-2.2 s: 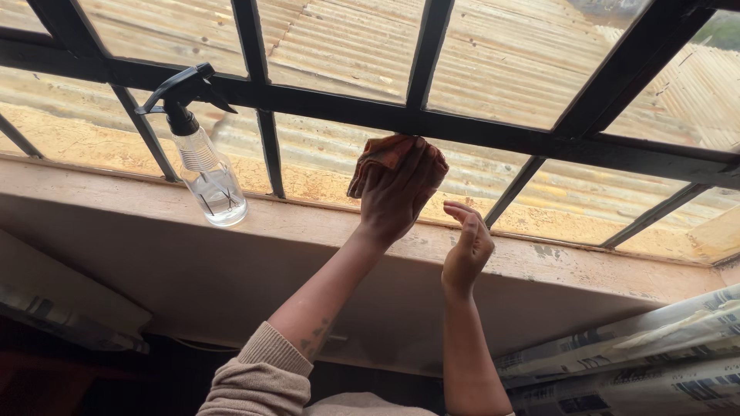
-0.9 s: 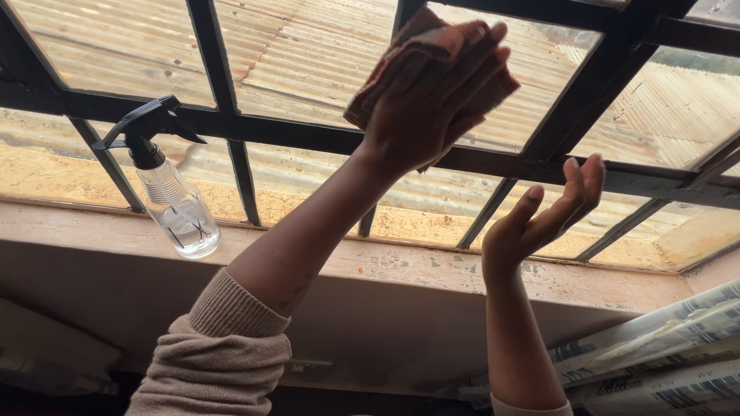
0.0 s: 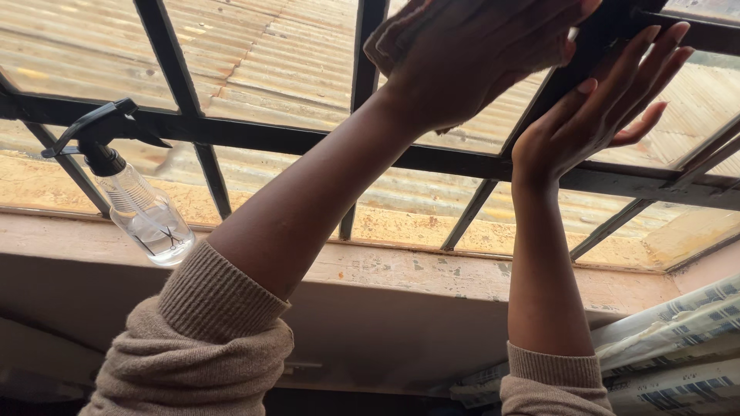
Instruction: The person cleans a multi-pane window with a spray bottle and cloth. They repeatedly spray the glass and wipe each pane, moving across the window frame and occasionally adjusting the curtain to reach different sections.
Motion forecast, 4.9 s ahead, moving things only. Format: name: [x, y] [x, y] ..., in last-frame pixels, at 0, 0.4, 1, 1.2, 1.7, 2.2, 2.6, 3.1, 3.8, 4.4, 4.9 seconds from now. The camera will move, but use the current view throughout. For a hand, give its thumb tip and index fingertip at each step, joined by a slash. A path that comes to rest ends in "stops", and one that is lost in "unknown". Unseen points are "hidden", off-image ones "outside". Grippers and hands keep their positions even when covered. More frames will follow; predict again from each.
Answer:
orange and beige cloth: [445, 35] outside outside outside outside outside outside outside outside outside [126, 36]
left hand: [550, 61]/[586, 21] [627, 43]/outside outside outside outside outside outside [429, 22]/outside outside [32, 111]/outside outside
right hand: [594, 86]/[650, 40] [594, 87]/[648, 43] [607, 72]/[666, 24] [605, 74]/[663, 25] [601, 77]/[660, 31] [596, 76]/[656, 34] [592, 75]/[650, 33] [519, 91]/[566, 41] outside outside [83, 49]/outside

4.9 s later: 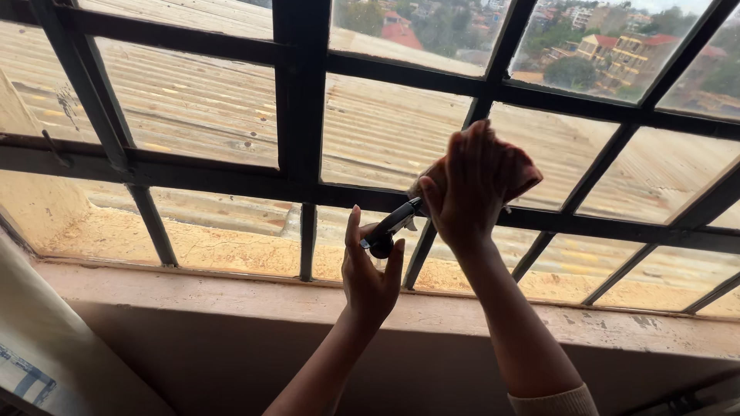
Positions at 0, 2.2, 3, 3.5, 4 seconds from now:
clear spray bottle with black trigger: [378, 260] [337, 264] [331, 276] [344, 282] [446, 320]
orange and beige cloth: [486, 171] [386, 239] [521, 235] [552, 272] [628, 281]
left hand: [404, 240]/[358, 208] [355, 243]/[332, 208] [360, 256]/[343, 219] [386, 264]/[371, 232] [513, 299]/[499, 265]
right hand: [438, 178]/[458, 144] [366, 243]/[359, 216] [509, 226]/[547, 223] [524, 251]/[564, 251] [593, 260]/[649, 262]

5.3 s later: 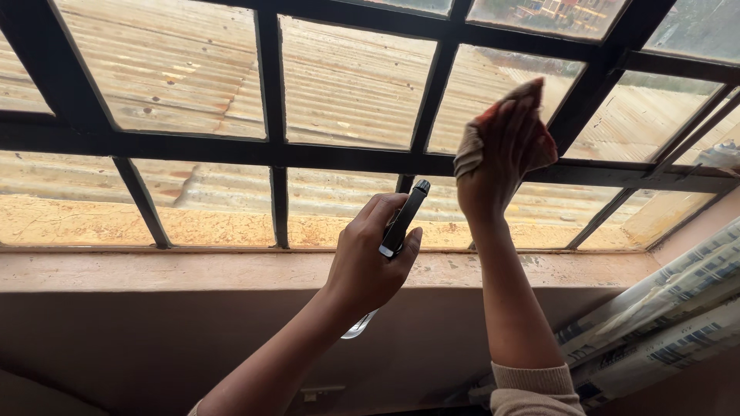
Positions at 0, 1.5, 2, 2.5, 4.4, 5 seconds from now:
clear spray bottle with black trigger: [379, 263] [188, 149] [29, 148] outside [352, 237] [172, 402]
orange and beige cloth: [509, 136] outside outside outside outside outside
left hand: [419, 232]/[412, 199] [226, 97]/[205, 87] [60, 89]/[42, 79] outside [401, 180]/[385, 166] [231, 319]/[219, 290]
right hand: [463, 140]/[497, 110] outside outside outside outside outside

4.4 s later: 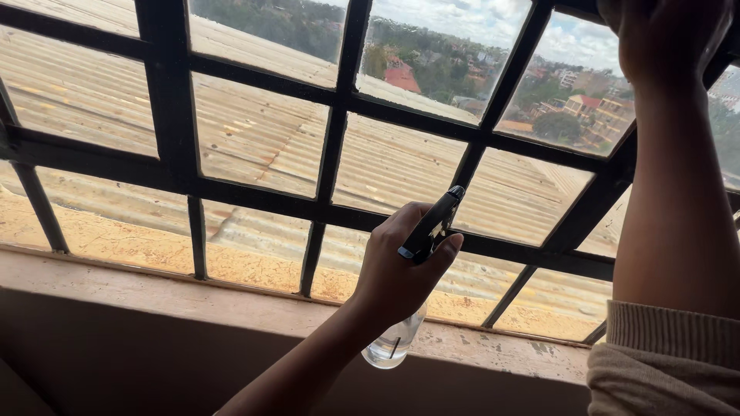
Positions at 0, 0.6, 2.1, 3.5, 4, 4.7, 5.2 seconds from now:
clear spray bottle with black trigger: [410, 281] [264, 400] [369, 338] [13, 305] outside outside outside
orange and beige cloth: [659, 12] [522, 41] [413, 260] [286, 233] [252, 234] [7, 193] outside
left hand: [456, 238]/[441, 226] [322, 334]/[310, 310] [400, 302]/[389, 288] [71, 256]/[74, 247] [20, 222]/[31, 213] outside outside
right hand: outside [501, 42]/[539, 20] [398, 274]/[411, 256] [253, 222]/[298, 222] [225, 226]/[261, 231] [4, 219]/outside outside

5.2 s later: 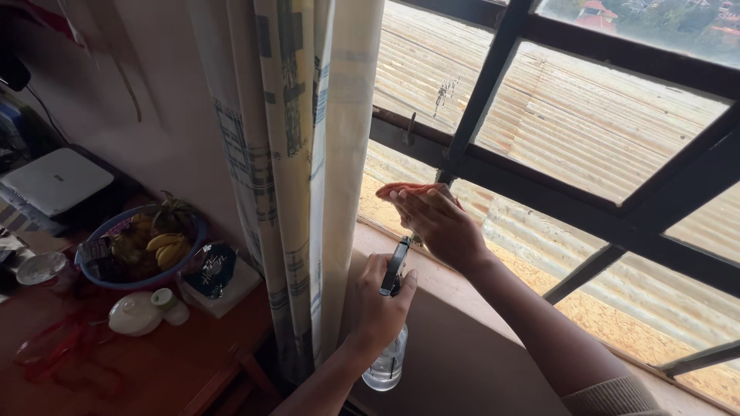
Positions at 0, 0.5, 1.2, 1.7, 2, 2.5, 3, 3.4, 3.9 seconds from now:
clear spray bottle with black trigger: [390, 314] [339, 306] [361, 304] [383, 317] [391, 337] [430, 380] outside outside outside
orange and beige cloth: [419, 201] [487, 201] [383, 211] [503, 231] [465, 265] [587, 292] outside [717, 349] outside
left hand: [412, 272]/[399, 270] [365, 273]/[351, 257] [386, 274]/[373, 253] [418, 282]/[408, 266] [432, 308]/[422, 295] [470, 353]/[461, 334] outside outside outside
right hand: [412, 217]/[397, 194] [456, 215]/[446, 195] [376, 230]/[366, 216] [476, 245]/[456, 225] [462, 275]/[440, 260] [582, 303]/[552, 280] outside [717, 364]/[685, 336] outside/[735, 297]

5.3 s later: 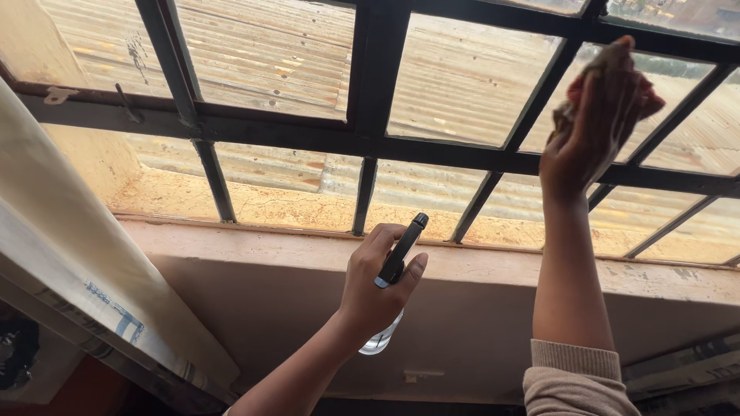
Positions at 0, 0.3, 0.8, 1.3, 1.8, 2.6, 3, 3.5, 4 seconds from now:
clear spray bottle with black trigger: [388, 287] [435, 284] [512, 296] [563, 311] [560, 320] outside outside outside outside
orange and beige cloth: [607, 98] [551, 118] [593, 119] [694, 169] [658, 217] [508, 355] outside outside [738, 389]
left hand: [423, 256]/[412, 239] [472, 257]/[461, 240] [548, 267]/[534, 251] [590, 280]/[578, 268] [588, 288]/[574, 278] [497, 392]/[486, 378] outside outside outside
right hand: [580, 107]/[598, 78] [534, 133]/[542, 106] [601, 122]/[600, 104] [684, 173]/[705, 152] [637, 224]/[674, 212] [534, 326]/[490, 313] [535, 398]/[513, 385] outside/[610, 404] outside

